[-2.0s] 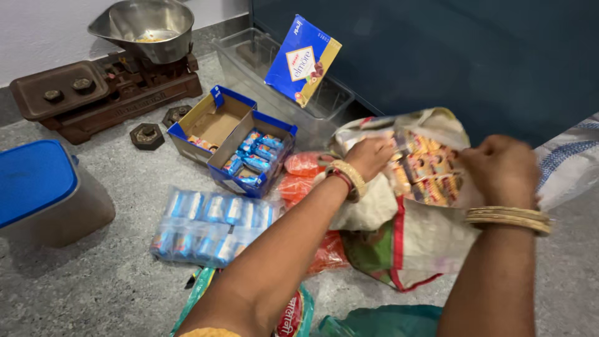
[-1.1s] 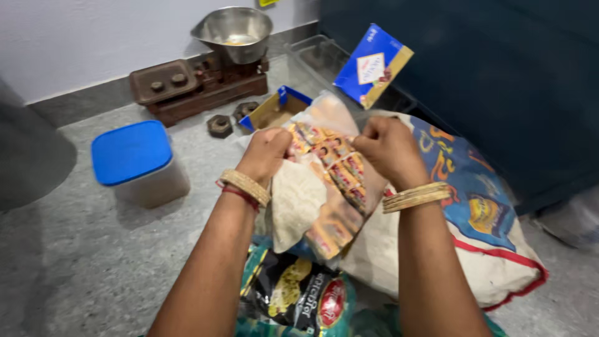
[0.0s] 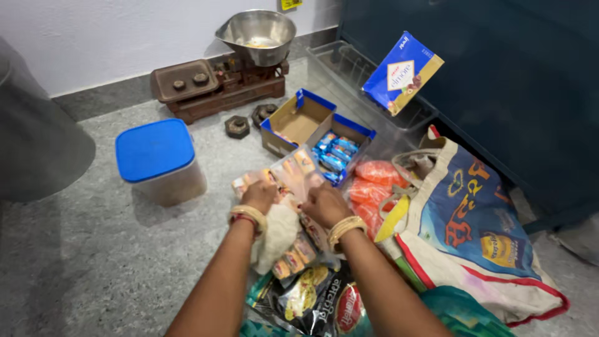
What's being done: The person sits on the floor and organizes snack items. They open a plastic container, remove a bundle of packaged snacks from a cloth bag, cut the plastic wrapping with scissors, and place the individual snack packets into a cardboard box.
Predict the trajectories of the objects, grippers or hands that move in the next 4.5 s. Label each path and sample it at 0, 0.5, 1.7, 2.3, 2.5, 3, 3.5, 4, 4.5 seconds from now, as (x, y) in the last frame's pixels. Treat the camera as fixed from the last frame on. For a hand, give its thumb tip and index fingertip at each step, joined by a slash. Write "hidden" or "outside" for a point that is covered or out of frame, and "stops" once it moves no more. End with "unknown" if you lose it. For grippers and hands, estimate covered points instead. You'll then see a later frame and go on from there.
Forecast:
beige cloth rag: (277, 234) (295, 254) (301, 261) (293, 254) (289, 268) (247, 298) (248, 303) (245, 303) (265, 297)
black and green snack bag: (314, 300) (314, 300) (314, 300) (321, 306) (317, 314) (324, 320) (320, 326) (310, 324) (342, 318)
left hand: (275, 185)/(273, 192) (299, 210)/(295, 218) (307, 209)/(301, 216) (299, 206)/(294, 212) (300, 235)/(290, 236) (307, 311)/(296, 307) (309, 317)/(298, 313) (306, 317)/(296, 311) (320, 304)/(310, 298)
right hand: (304, 206)/(312, 204) (309, 204)/(314, 197) (367, 235)/(368, 233) (328, 281)/(337, 253) (330, 280)/(337, 256) (343, 295)/(343, 289) (321, 287)/(324, 281) (309, 291)/(322, 286) (349, 256)/(350, 263)

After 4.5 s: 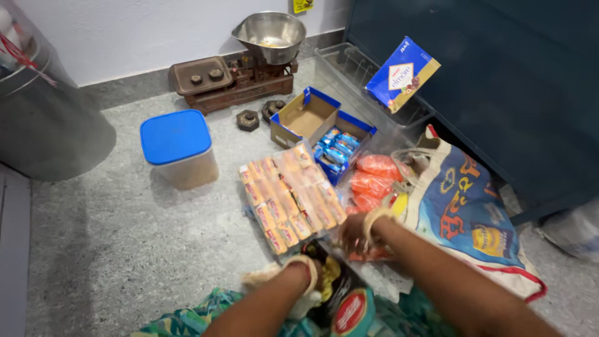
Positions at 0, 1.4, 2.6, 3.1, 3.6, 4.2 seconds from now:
plastic-wrapped bundle of yellow biscuit packets: (290, 197) (290, 197) (293, 196) (286, 189) (281, 173) (280, 165)
beige cloth rag: (267, 279) (327, 251) stops
large metal scissors: hidden (300, 135) (318, 118) (320, 164) (314, 146) (317, 148)
black and green snack bag: (339, 295) (354, 266) stops
left hand: (318, 286)/(309, 281) (288, 116)/(301, 122) (282, 169)/(257, 152) (296, 243)/(305, 205) (292, 218)/(302, 182) (293, 209)/(297, 174)
right hand: (347, 241)/(348, 248) (337, 139)/(336, 136) (324, 161)/(333, 164) (328, 185)/(333, 181) (323, 168)/(329, 166) (317, 162)/(326, 161)

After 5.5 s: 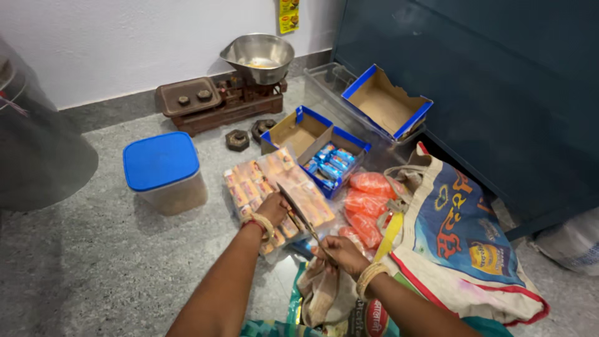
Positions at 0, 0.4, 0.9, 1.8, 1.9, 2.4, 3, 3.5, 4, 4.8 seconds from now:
plastic-wrapped bundle of yellow biscuit packets: (278, 197) (280, 194) (279, 199) (275, 196) (274, 196) (272, 198) (271, 205) stops
large metal scissors: (308, 227) (308, 231) (303, 231) (298, 215) (299, 216) (295, 209) (289, 197) (287, 193) (283, 188) (335, 195)
left hand: (283, 208)/(287, 205) (280, 186)/(281, 181) (271, 172)/(273, 175) (270, 178)/(273, 179) (269, 179)/(272, 178) (270, 183)/(274, 182) (266, 182)/(266, 176) (255, 176)/(257, 174) (248, 174)/(251, 171) (236, 169)/(238, 167)
right hand: (313, 248)/(324, 257) (314, 249)/(320, 259) (308, 251)/(310, 264) (300, 235)/(302, 243) (300, 235)/(305, 244) (298, 227)/(300, 235) (292, 216)/(301, 229) (293, 211)/(300, 223) (285, 203)/(297, 217) (339, 224)/(351, 223)

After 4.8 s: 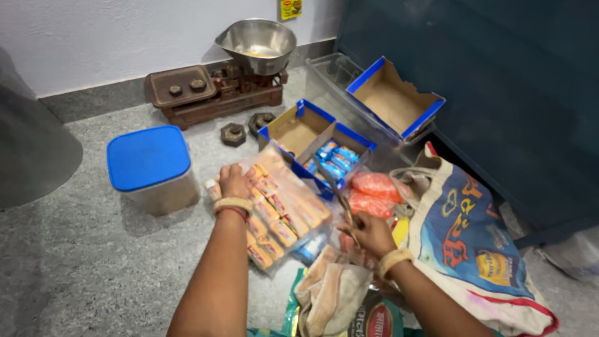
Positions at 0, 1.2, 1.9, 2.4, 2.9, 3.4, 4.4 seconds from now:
plastic-wrapped bundle of yellow biscuit packets: (270, 206) (271, 204) (265, 199) (266, 204) (272, 204) (276, 208) (288, 207)
large metal scissors: (341, 198) (351, 285) (341, 280) stops
left hand: (236, 167)/(238, 164) (266, 175)/(268, 175) (262, 174)/(261, 176) (235, 156)/(234, 153) (220, 143)/(220, 143) (260, 120)/(261, 127) (242, 125)/(245, 132)
right hand: (343, 228)/(355, 227) (360, 311)/(372, 292) (312, 206)/(319, 199) (303, 176)/(305, 174) (321, 177)/(323, 178) (293, 164)/(296, 144) (312, 154)/(314, 152)

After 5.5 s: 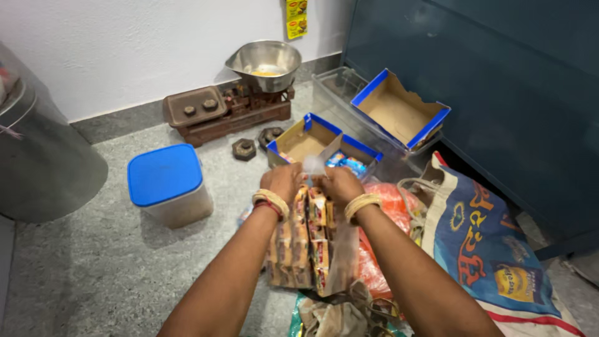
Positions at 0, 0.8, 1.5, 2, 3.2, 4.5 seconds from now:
plastic-wrapped bundle of yellow biscuit packets: (309, 234) (319, 235) (315, 236) (311, 231) (311, 242) (300, 260)
left hand: (305, 174)/(299, 174) (254, 152)/(262, 153) (287, 181)/(279, 170) (254, 176)/(262, 175) (279, 230)/(274, 234) (268, 236)/(261, 228)
right hand: (317, 180)/(316, 181) (337, 181)/(335, 185) (329, 183)/(322, 186) (333, 175)/(334, 183) (338, 228)/(339, 226) (339, 253)/(339, 257)

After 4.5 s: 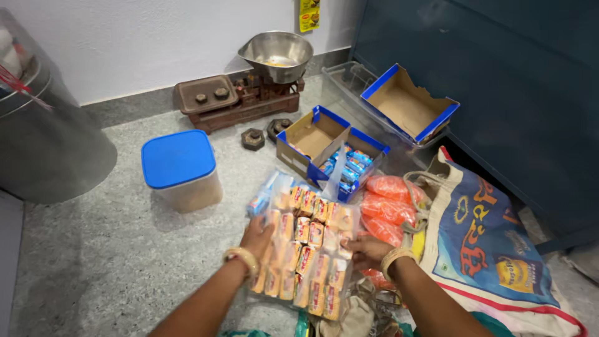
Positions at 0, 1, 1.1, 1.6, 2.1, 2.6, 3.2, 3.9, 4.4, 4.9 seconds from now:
plastic-wrapped bundle of yellow biscuit packets: (304, 248) (306, 250) (305, 251) (311, 214) (312, 207) (309, 209) (309, 197) (308, 221) (301, 234) (304, 217)
left hand: (274, 224)/(266, 217) (265, 205)/(265, 208) (263, 205)/(263, 208) (247, 178)/(253, 176) (257, 185)/(263, 186) (254, 195)/(279, 191) (259, 175)/(286, 172) (256, 207)/(279, 200) (268, 220)/(282, 219) (277, 222)/(262, 197)
right hand: (343, 242)/(343, 247) (351, 224)/(350, 224) (352, 224)/(351, 228) (374, 190)/(371, 189) (376, 174)/(376, 176) (372, 182)/(365, 176) (362, 174)/(344, 169) (365, 186)/(339, 181) (331, 215)/(327, 200) (333, 218)/(340, 186)

